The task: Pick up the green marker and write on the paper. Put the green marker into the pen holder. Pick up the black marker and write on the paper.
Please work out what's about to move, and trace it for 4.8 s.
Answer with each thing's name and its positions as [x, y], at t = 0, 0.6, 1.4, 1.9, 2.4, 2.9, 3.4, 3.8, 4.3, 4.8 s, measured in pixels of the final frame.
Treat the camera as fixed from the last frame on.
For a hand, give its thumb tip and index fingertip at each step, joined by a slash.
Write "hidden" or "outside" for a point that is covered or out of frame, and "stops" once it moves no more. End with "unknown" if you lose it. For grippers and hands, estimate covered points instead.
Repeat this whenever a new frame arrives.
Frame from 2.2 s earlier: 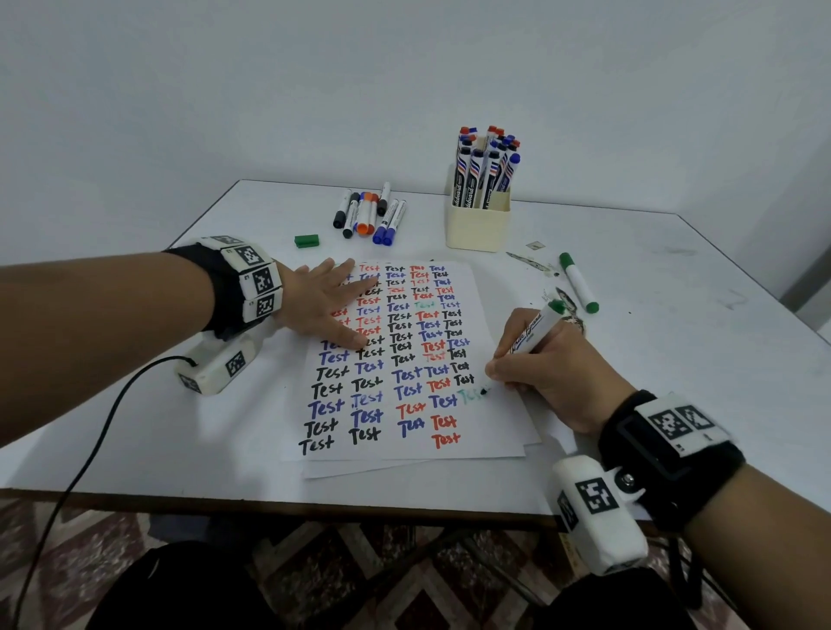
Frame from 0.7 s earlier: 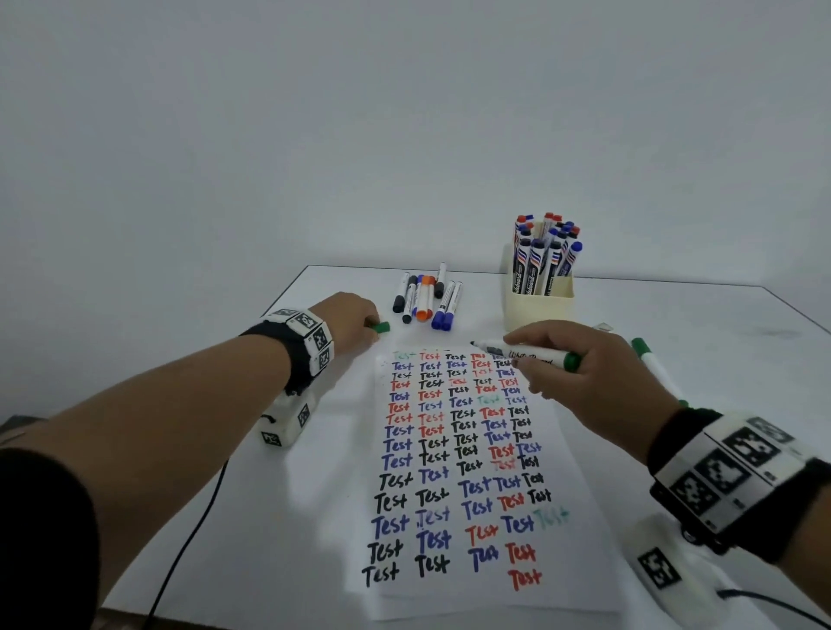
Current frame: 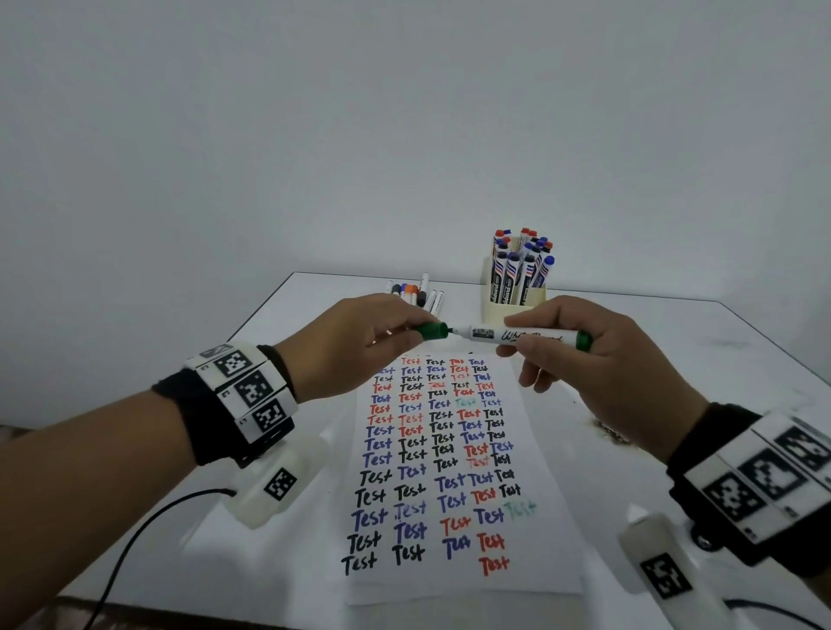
green whiteboard marker: [522, 336] [502, 353] [577, 243] [551, 263] [548, 282] [546, 300] stops
green marker cap: [434, 331] [431, 347] [531, 263] [534, 284] hidden hidden hidden hidden hidden hidden
black marker with white barrel: [385, 302] [385, 302] [385, 302] [385, 302] [385, 302] [385, 302] [385, 302] [384, 295] [348, 306] [430, 306]
left hand: [415, 333]/[434, 320] [414, 337]/[434, 347] [404, 402]/[378, 343] [392, 410]/[374, 352] [390, 411]/[374, 352] [392, 412]/[374, 352] [387, 339]/[370, 310] [396, 319]/[365, 320] [340, 322]/[328, 322] [386, 309]/[391, 326]
right hand: [523, 340]/[509, 329] [501, 360]/[487, 350] [581, 237]/[602, 209] [564, 241]/[563, 231] [529, 244]/[541, 220] [458, 384]/[457, 354] [468, 438]/[471, 374] [468, 442]/[469, 377] [467, 443]/[470, 377] [433, 336]/[464, 302]

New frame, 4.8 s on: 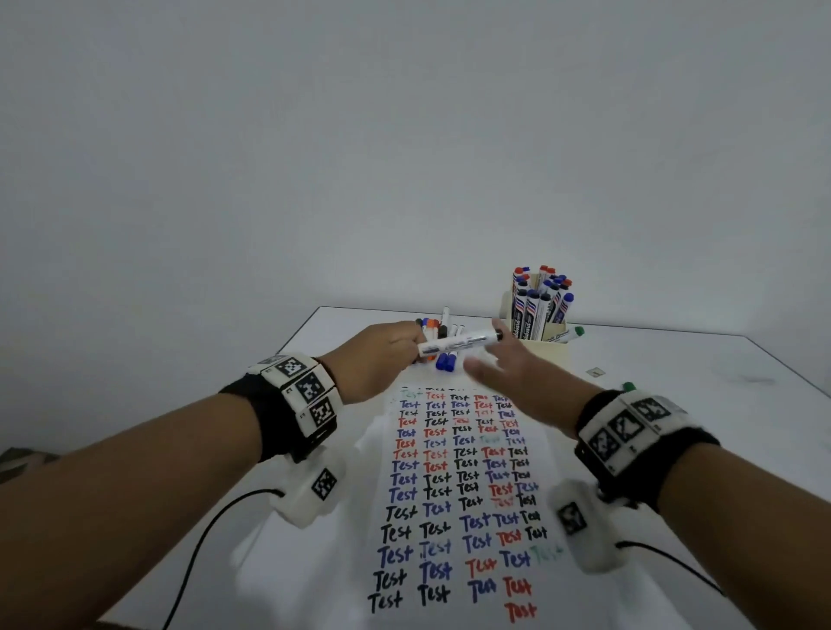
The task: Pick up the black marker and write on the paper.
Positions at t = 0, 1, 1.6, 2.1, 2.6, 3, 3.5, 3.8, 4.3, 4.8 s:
black marker with white barrel: [454, 343] [531, 353] [577, 381] [578, 429] [605, 461] [608, 518] [602, 539] [603, 538] [604, 538] [611, 539]
black marker cap: hidden [422, 385] [386, 405] [376, 383] [369, 387] stops
left hand: [413, 346]/[418, 363] [428, 391]/[431, 374] [390, 406]/[390, 401] [376, 386]/[373, 382] [441, 454]/[439, 397] [439, 491]/[440, 415] [449, 500]/[445, 418] stops
right hand: [459, 373]/[487, 339] [518, 322]/[527, 361] [565, 372]/[558, 380] [557, 426]/[554, 430] [578, 467]/[578, 452] [572, 535]/[575, 525] [560, 551]/[568, 545] [560, 550]/[569, 545] [567, 549]/[577, 549] [572, 552]/[581, 554]

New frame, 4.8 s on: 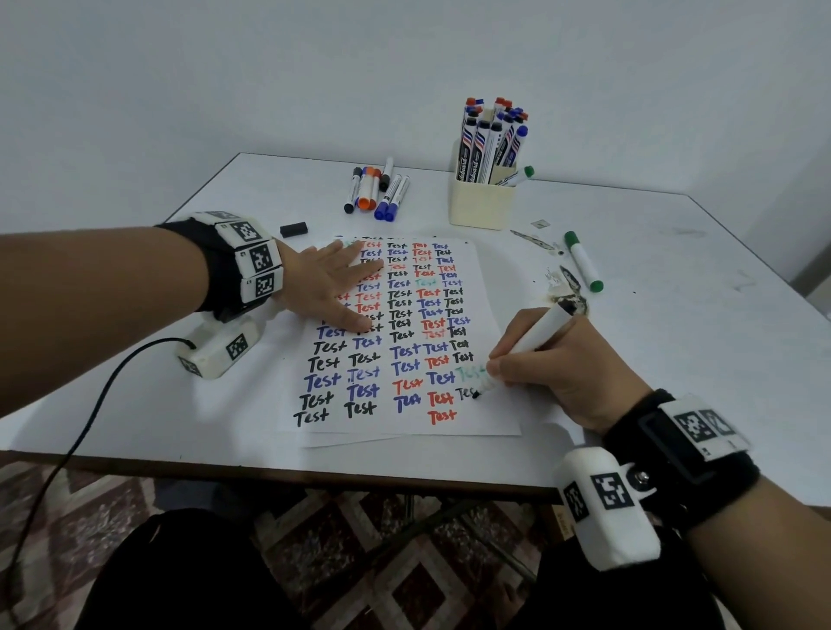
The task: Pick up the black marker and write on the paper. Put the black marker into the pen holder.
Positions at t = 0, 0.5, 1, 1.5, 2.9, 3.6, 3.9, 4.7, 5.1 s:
black marker with white barrel: [528, 347] [534, 339] [517, 191] [447, 254] [454, 212] [486, 186] [551, 132] [505, 171] [505, 171]
black marker cap: [293, 230] [293, 230] [293, 230] hidden [391, 210] [442, 196] [514, 161] hidden hidden
left hand: [377, 330]/[380, 263] [376, 329]/[380, 263] [375, 328]/[380, 265] [373, 273]/[368, 235] [376, 207]/[388, 217] [398, 249]/[392, 209] [364, 279]/[344, 233] [356, 296]/[343, 237] [355, 299]/[343, 237]
right hand: [493, 366]/[500, 365] [496, 360]/[504, 359] [476, 212]/[488, 212] [414, 257]/[419, 255] [445, 213]/[443, 202] [475, 183]/[479, 179] [564, 124]/[574, 98] [510, 139]/[520, 94] [403, 135]/[389, 123]

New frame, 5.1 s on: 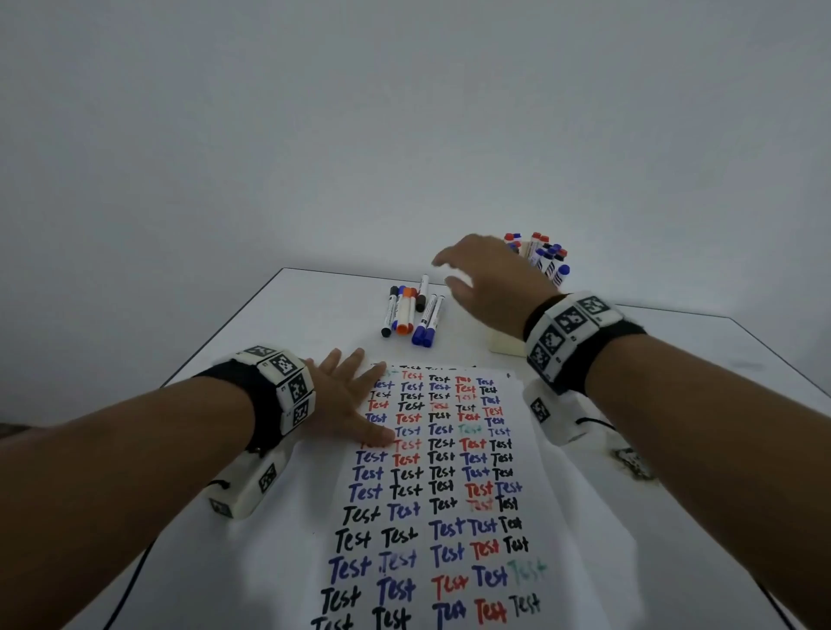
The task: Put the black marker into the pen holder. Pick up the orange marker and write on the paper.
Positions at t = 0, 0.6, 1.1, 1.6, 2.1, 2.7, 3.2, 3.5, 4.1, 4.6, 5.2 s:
orange marker: [404, 310] [403, 312] [408, 297] [481, 301] [540, 302] [590, 333] [571, 367] [574, 375] [569, 355] [546, 362] [548, 362]
orange marker cap: [403, 329] [402, 329] [415, 324] [439, 315] [399, 332] [363, 348] [327, 358] stops
left hand: [392, 444]/[380, 365] [393, 442]/[382, 364] [389, 443]/[379, 364] [403, 428]/[380, 349] [501, 318]/[491, 339] [362, 350]/[364, 334] [329, 361]/[328, 353] [354, 360]/[344, 334] [428, 450]/[427, 376] stops
right hand: [449, 278]/[434, 265] [408, 324]/[385, 321] [410, 296]/[409, 298] [509, 297]/[508, 286] [567, 300]/[560, 284] [608, 304]/[587, 316] [588, 349]/[579, 356] [596, 358]/[585, 361] [548, 352]/[549, 349] [520, 371]/[525, 363] [522, 372]/[527, 368]

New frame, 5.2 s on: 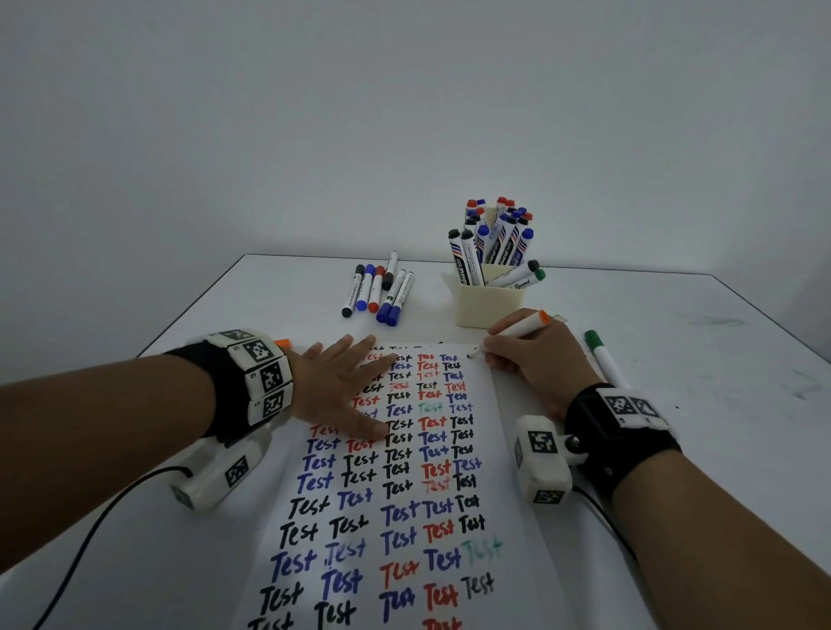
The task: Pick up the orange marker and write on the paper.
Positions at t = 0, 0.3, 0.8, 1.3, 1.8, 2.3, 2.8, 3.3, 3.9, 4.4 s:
orange marker: [512, 333] [512, 334] [517, 332] [530, 327] [523, 322] [502, 323] [494, 325] [484, 332] [476, 330] [457, 337]
orange marker cap: [282, 344] [282, 344] [282, 344] [282, 344] [289, 348] [295, 352] [411, 329] [438, 336] [428, 330] [419, 322]
left hand: [386, 438]/[390, 357] [386, 437]/[390, 357] [386, 439]/[391, 357] [386, 436]/[392, 356] [330, 368]/[327, 326] [298, 355]/[289, 353] [408, 333]/[414, 321] [427, 331]/[430, 334] [404, 328]/[418, 335] [430, 329]/[434, 310]
right hand: [487, 345]/[492, 340] [487, 347]/[493, 343] [493, 346]/[498, 345] [499, 342]/[505, 336] [517, 323]/[518, 314] [508, 323]/[510, 315] [500, 325]/[496, 318] [492, 334]/[489, 323] [480, 336]/[476, 321] [465, 351]/[483, 350]

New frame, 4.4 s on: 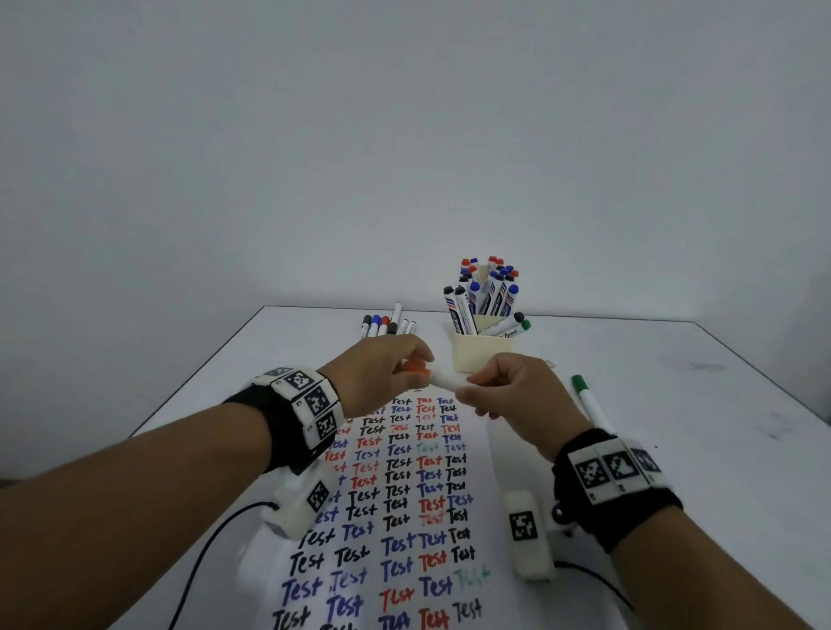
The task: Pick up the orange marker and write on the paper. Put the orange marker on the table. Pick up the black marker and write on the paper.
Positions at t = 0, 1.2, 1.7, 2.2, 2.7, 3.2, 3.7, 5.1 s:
orange marker: [448, 381] [587, 415] [582, 417] [577, 411] [571, 405] [571, 405] [571, 405] hidden
orange marker cap: [415, 368] [573, 386] [564, 387] [563, 387] [561, 386] [561, 386] [561, 386] hidden
black marker with striped label: [364, 330] [364, 330] [364, 330] [364, 330] [364, 330] [350, 339] [318, 355] [444, 358]
left hand: [427, 374]/[430, 357] [388, 459]/[365, 389] [387, 461]/[365, 390] [386, 463]/[365, 389] [374, 383]/[347, 353] [353, 364]/[326, 362] [296, 360]/[296, 353] [385, 396]/[396, 392]
right hand: [457, 393]/[473, 392] [574, 408]/[602, 388] [567, 410]/[595, 417] [505, 404]/[507, 372] [468, 465]/[489, 396] [470, 470]/[488, 401] [463, 452]/[485, 401] [392, 380]/[405, 365]

